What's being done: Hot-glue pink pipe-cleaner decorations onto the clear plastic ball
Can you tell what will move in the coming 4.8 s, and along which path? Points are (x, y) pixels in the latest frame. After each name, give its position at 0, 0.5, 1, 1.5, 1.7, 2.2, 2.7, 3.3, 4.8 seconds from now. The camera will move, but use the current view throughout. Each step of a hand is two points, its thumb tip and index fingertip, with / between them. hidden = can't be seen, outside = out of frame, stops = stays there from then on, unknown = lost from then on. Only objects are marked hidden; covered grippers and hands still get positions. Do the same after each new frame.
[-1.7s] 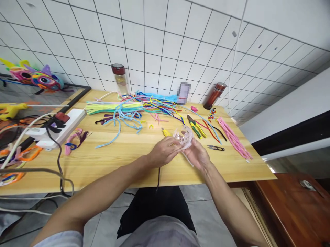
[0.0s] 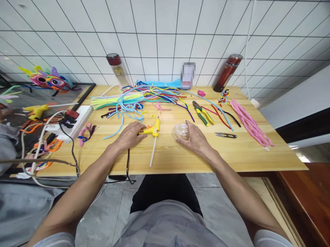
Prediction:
clear plastic ball: (180, 132) (181, 130) (181, 130) (187, 127) (184, 125) (180, 125) stops
left hand: (145, 134)/(146, 131) (148, 131)/(148, 127) (139, 112)/(140, 113) (138, 126)/(143, 126) (138, 122)/(141, 123) (145, 116)/(145, 118) (145, 114)/(139, 122) (143, 110)/(139, 121) (141, 111)/(142, 122)
right hand: (178, 139)/(183, 120) (177, 137)/(183, 119) (176, 137)/(182, 120) (182, 132)/(189, 115) (179, 131)/(185, 114) (180, 127)/(185, 114) (186, 121)/(188, 115) (188, 120)/(189, 114) (178, 131)/(185, 115)

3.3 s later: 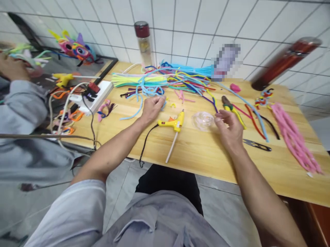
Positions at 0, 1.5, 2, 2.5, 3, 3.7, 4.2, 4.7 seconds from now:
clear plastic ball: (203, 121) (202, 121) (211, 118) (205, 121) (206, 119) stops
light blue pipe cleaner: hidden hidden hidden hidden hidden hidden (156, 102) (151, 107)
left hand: (166, 96)/(159, 108) (164, 96)/(162, 109) (164, 95)/(159, 108) (155, 90)/(156, 100) (160, 105)/(161, 105) (164, 102)/(162, 105) (155, 97)/(156, 92) (146, 93)/(149, 91)
right hand: (215, 118)/(218, 111) (199, 127)/(210, 111) (203, 124)/(218, 109) (206, 122)/(216, 108) (204, 120)/(213, 106) (208, 118)/(215, 106) (206, 113)/(210, 101) (153, 105)/(159, 103)

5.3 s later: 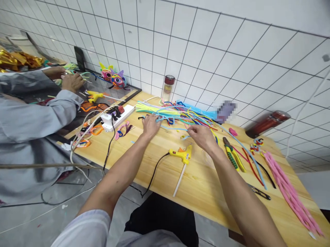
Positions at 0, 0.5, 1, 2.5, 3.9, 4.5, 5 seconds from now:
light blue pipe cleaner: (174, 128) (197, 126) (205, 137) (197, 151) (212, 164) (217, 164) (216, 164)
left hand: (159, 120)/(160, 117) (176, 121)/(174, 117) (200, 123)/(195, 128) (197, 129)/(192, 132) (198, 134)/(194, 137) (198, 132)/(195, 137) (204, 138)/(199, 141)
right hand: (190, 131)/(187, 134) (219, 141)/(214, 142) (215, 146)/(209, 140) (203, 153)/(200, 148) (207, 158)/(200, 164) (210, 158)/(202, 162) (209, 156)/(201, 161)

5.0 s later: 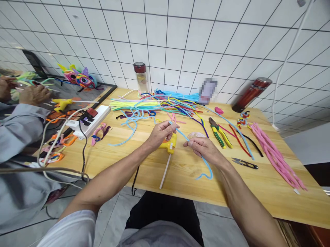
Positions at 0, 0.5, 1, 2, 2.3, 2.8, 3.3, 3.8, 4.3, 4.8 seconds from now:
light blue pipe cleaner: (195, 148) (190, 151) (188, 146) (180, 140) (182, 138) (179, 135) (177, 134) (171, 128) (165, 122) (164, 120)
left hand: (177, 124)/(178, 128) (175, 120)/(176, 127) (179, 126)/(180, 133) (164, 112)/(166, 117) (172, 118)/(175, 122) (178, 125)/(180, 131) (172, 117)/(174, 127) (185, 133)/(183, 139) (177, 122)/(175, 130) (174, 119)/(170, 127)
right hand: (187, 141)/(183, 147) (183, 144)/(180, 152) (183, 143)/(179, 148) (182, 144)/(177, 148) (183, 142)/(177, 146) (182, 141)/(178, 146) (182, 142)/(178, 146) (184, 140)/(180, 145) (186, 140)/(181, 141) (186, 144)/(184, 146)

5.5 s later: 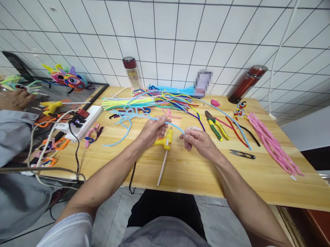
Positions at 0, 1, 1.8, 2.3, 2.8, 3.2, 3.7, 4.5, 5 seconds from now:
light blue pipe cleaner: (154, 119) (149, 129) (146, 131) (148, 129) (150, 131) (149, 131) (152, 131) (159, 126) (159, 121)
left hand: (170, 116)/(168, 124) (181, 132)/(175, 138) (181, 130)/(175, 136) (179, 128)/(175, 133) (181, 130)/(176, 136) (179, 127)/(176, 134) (181, 129)/(180, 136) (180, 128)/(178, 135) (174, 120)/(170, 130)
right hand: (182, 134)/(183, 144) (183, 135)/(185, 140) (184, 131)/(179, 135) (181, 134)/(177, 130) (184, 130)/(181, 131) (185, 128)/(184, 132) (187, 128)/(184, 129) (191, 125)/(189, 130) (187, 127)/(186, 132)

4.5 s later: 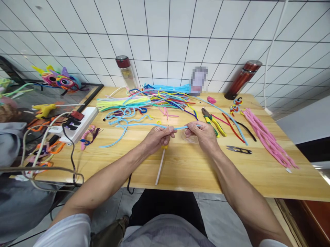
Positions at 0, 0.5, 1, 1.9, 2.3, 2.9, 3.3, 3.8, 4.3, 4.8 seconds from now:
light blue pipe cleaner: (154, 125) (153, 120) (156, 118) (159, 120) (163, 126) (173, 129) (250, 128) (263, 133) (264, 141) (264, 141)
light blue pipe cleaner: (127, 126) (127, 126) (127, 126) (127, 126) (127, 126) (127, 126) (127, 126) (127, 126) (124, 125) (135, 116)
left hand: (175, 127)/(174, 134) (169, 118)/(166, 129) (170, 121)/(168, 130) (171, 123)/(171, 131) (163, 113)/(164, 122) (161, 114)/(163, 120) (169, 123)/(171, 127) (166, 122)/(168, 125) (130, 110)/(129, 114) (128, 97)/(129, 100)
right hand: (187, 123)/(185, 128) (183, 126)/(183, 130) (180, 132)/(180, 136) (176, 134)/(179, 139) (178, 136)/(182, 142) (181, 140)/(182, 141) (259, 136)/(252, 140) (272, 137)/(273, 137) (220, 121)/(221, 118) (197, 126)/(198, 125)

